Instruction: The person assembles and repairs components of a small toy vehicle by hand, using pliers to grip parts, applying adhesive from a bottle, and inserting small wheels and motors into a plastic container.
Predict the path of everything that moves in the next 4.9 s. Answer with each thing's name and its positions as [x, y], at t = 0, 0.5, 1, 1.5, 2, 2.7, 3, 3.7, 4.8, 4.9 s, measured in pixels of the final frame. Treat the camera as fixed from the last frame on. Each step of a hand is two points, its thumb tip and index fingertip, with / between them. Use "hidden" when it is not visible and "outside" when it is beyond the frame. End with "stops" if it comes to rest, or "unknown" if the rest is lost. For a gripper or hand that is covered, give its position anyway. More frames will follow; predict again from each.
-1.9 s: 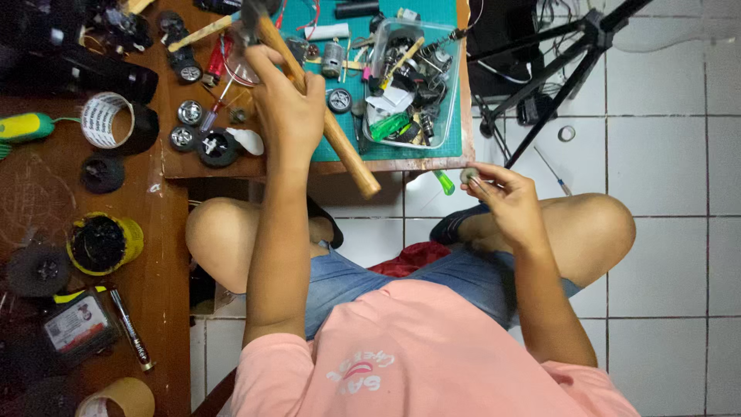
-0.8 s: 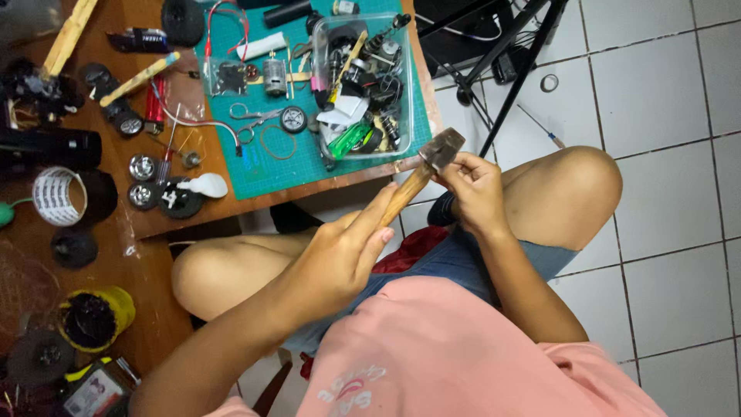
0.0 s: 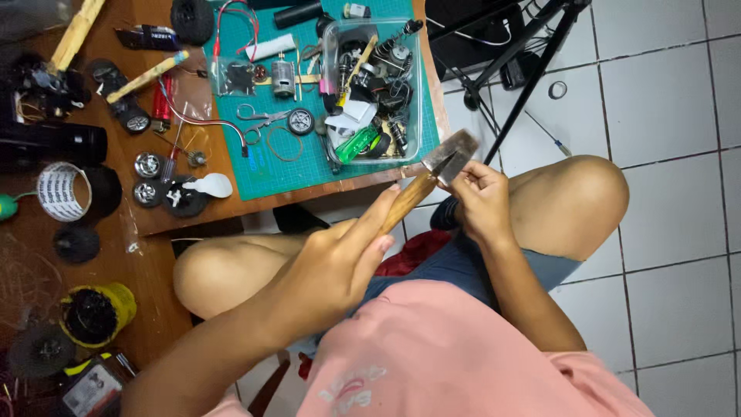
claw hammer with wooden handle: [408, 199] [388, 189] [354, 181] [363, 196] [386, 206] [405, 206] [406, 204] [257, 138] [238, 132] [238, 132]
thin metal axle with gear: hidden hidden [462, 172] [450, 170] [450, 172] hidden hidden [472, 174] [466, 157] [451, 149]
small black toy wheel with silver spokes: [300, 122] [300, 122] [300, 122] [300, 122] [300, 122] [300, 122] [300, 122] [300, 122] [308, 135] [308, 133]
left hand: [385, 244]/[393, 183] [375, 238]/[383, 174] [344, 235]/[340, 183] [360, 235]/[359, 185] [382, 242]/[387, 190] [393, 250]/[396, 191] [392, 250]/[395, 194] [287, 122]/[248, 91] [329, 148]/[313, 121] [330, 147]/[313, 125]
right hand: [450, 172]/[446, 167] [452, 171]/[451, 165] [476, 174]/[459, 168] [460, 172]/[453, 167] [454, 169]/[452, 170] [446, 174]/[442, 164] [448, 174]/[446, 163] [482, 176]/[468, 165] [480, 151]/[466, 139] [467, 140]/[456, 133]

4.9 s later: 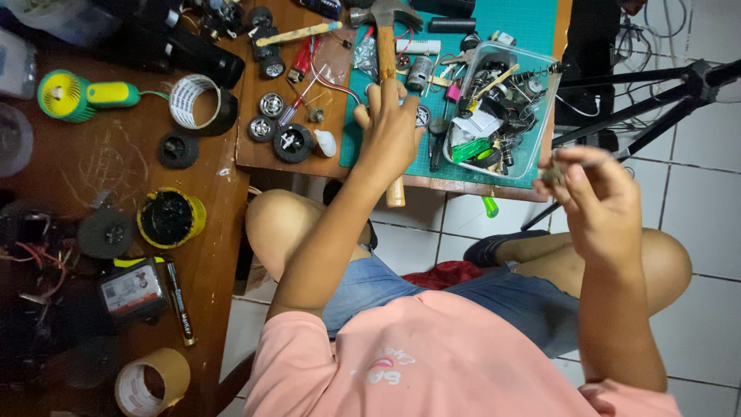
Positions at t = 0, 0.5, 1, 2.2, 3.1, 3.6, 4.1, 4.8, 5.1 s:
thin metal axle with gear: [553, 175] [498, 182] [488, 192] [482, 191] [479, 194] [479, 188] stops
small black toy wheel with silver spokes: [420, 115] [432, 156] [431, 166] [430, 169] [440, 166] stops
left hand: [423, 135]/[417, 110] [448, 196]/[443, 150] [457, 216]/[441, 163] [453, 215]/[439, 170] [454, 217]/[444, 166] [454, 216]/[442, 164] [455, 212]/[442, 159] stops
right hand: [575, 171]/[564, 161] [515, 178]/[518, 173] [503, 184]/[507, 184] [498, 185]/[496, 185] [491, 188]/[490, 186] [492, 188]/[491, 180] [487, 201]/[485, 177] [487, 198]/[487, 176] [489, 200]/[489, 170]

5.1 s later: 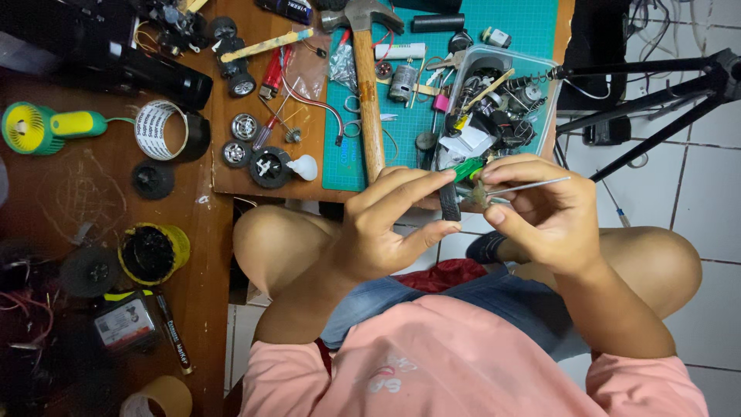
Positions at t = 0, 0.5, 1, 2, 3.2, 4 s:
thin metal axle with gear: [479, 196] [486, 219] [595, 230] [524, 232] [480, 217] [478, 215]
small black toy wheel with silver spokes: [448, 200] [453, 218] [414, 199] [433, 202] [439, 209] [440, 211]
left hand: [457, 229]/[446, 172] [463, 245]/[456, 192] [422, 222]/[409, 171] [433, 234]/[436, 163] [448, 241]/[443, 185] [452, 244]/[445, 187]
right hand: [491, 211]/[493, 177] [480, 234]/[485, 196] [596, 242]/[606, 194] [521, 237]/[505, 240] [500, 224]/[506, 224] [496, 216]/[499, 227]

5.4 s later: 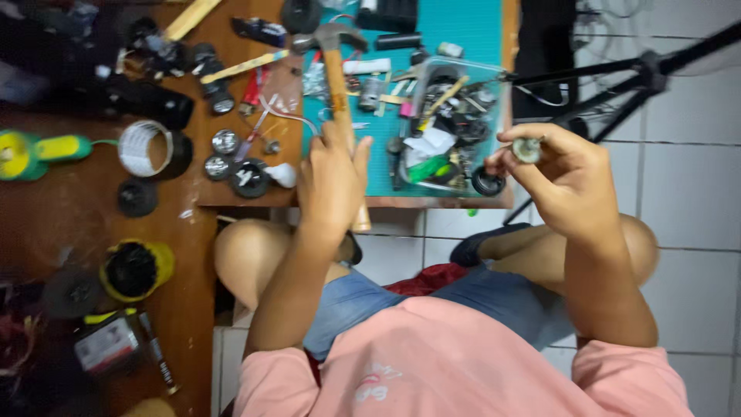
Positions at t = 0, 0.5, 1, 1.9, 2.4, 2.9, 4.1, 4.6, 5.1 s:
claw hammer with wooden handle: [342, 122] [332, 114] [421, 173] [465, 207] [463, 210] [462, 206] [319, 106] [308, 120] [305, 117]
thin metal axle with gear: [526, 149] [535, 170] [497, 162] hidden hidden hidden [531, 125] [525, 135] [523, 126]
small black toy wheel with silver spokes: [489, 180] [507, 182] [486, 179] hidden hidden hidden [511, 164] [509, 168] [504, 162]
left hand: [369, 143]/[337, 133] [348, 118]/[324, 121] [397, 223]/[400, 216] [446, 246]/[429, 227] [448, 248]/[425, 239] [447, 243]/[423, 238] [330, 142]/[309, 123] [332, 152]/[300, 119] [233, 236]/[203, 181]
right hand: [509, 156]/[506, 139] [520, 173]/[523, 148] [492, 168]/[491, 155] [490, 171]/[492, 155] [490, 173]/[492, 158] [495, 172]/[495, 158] [516, 137]/[507, 125] [507, 154]/[499, 125] [502, 144]/[502, 120]

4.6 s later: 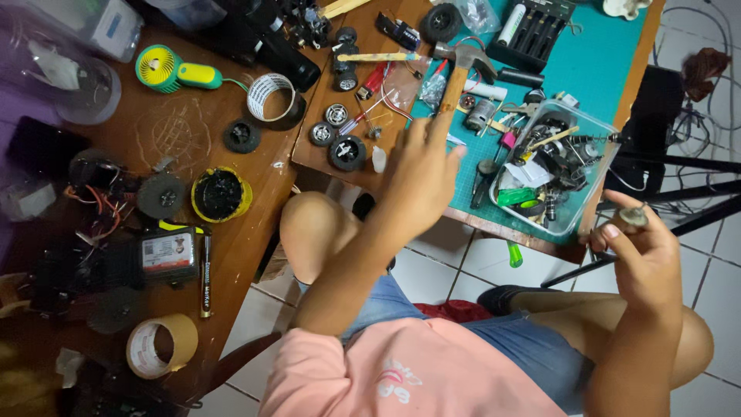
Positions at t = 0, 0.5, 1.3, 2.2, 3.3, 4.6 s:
thin metal axle with gear: [632, 217] [635, 207] [705, 128] [569, 191] [624, 186] [566, 177]
small black toy wheel with silver spokes: [602, 241] [600, 233] [659, 168] hidden hidden [584, 188]
bunch of white, green and black toy parts: hidden hidden hidden [508, 190] [526, 174] [546, 149]
left hand: [456, 158]/[443, 121] [381, 186]/[379, 134] [387, 131]/[393, 81] [500, 204]/[488, 166] [535, 162]/[535, 142] [530, 165]/[530, 129]
right hand: [607, 227]/[607, 198] [606, 215]/[613, 194] [660, 133]/[671, 118] [544, 200]/[558, 164] [586, 177]/[609, 159] [550, 186]/[579, 153]

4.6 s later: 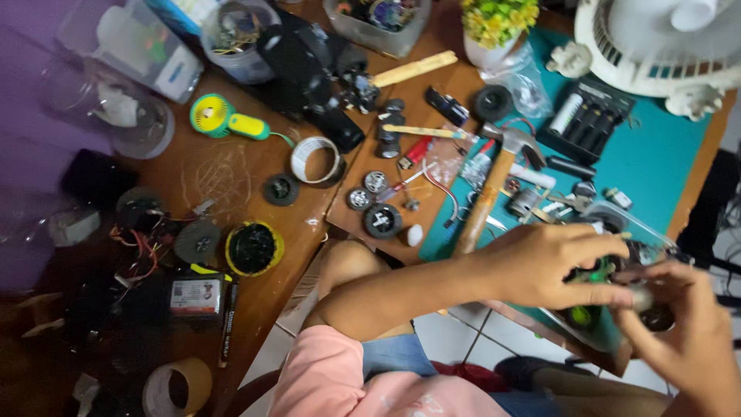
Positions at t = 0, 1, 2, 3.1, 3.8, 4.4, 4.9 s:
thin metal axle with gear: [637, 298] [628, 272] [655, 308] [596, 221] outside outside outside
small black toy wheel with silver spokes: [658, 315] [683, 305] [705, 357] hidden outside outside outside
left hand: [621, 306]/[618, 260] [592, 290]/[597, 274] [633, 305]/[644, 292] [563, 185]/[564, 190] outside outside outside
right hand: [617, 302]/[655, 275] [669, 308]/[673, 291] [676, 356]/[705, 332] [653, 260]/[656, 244] outside outside outside

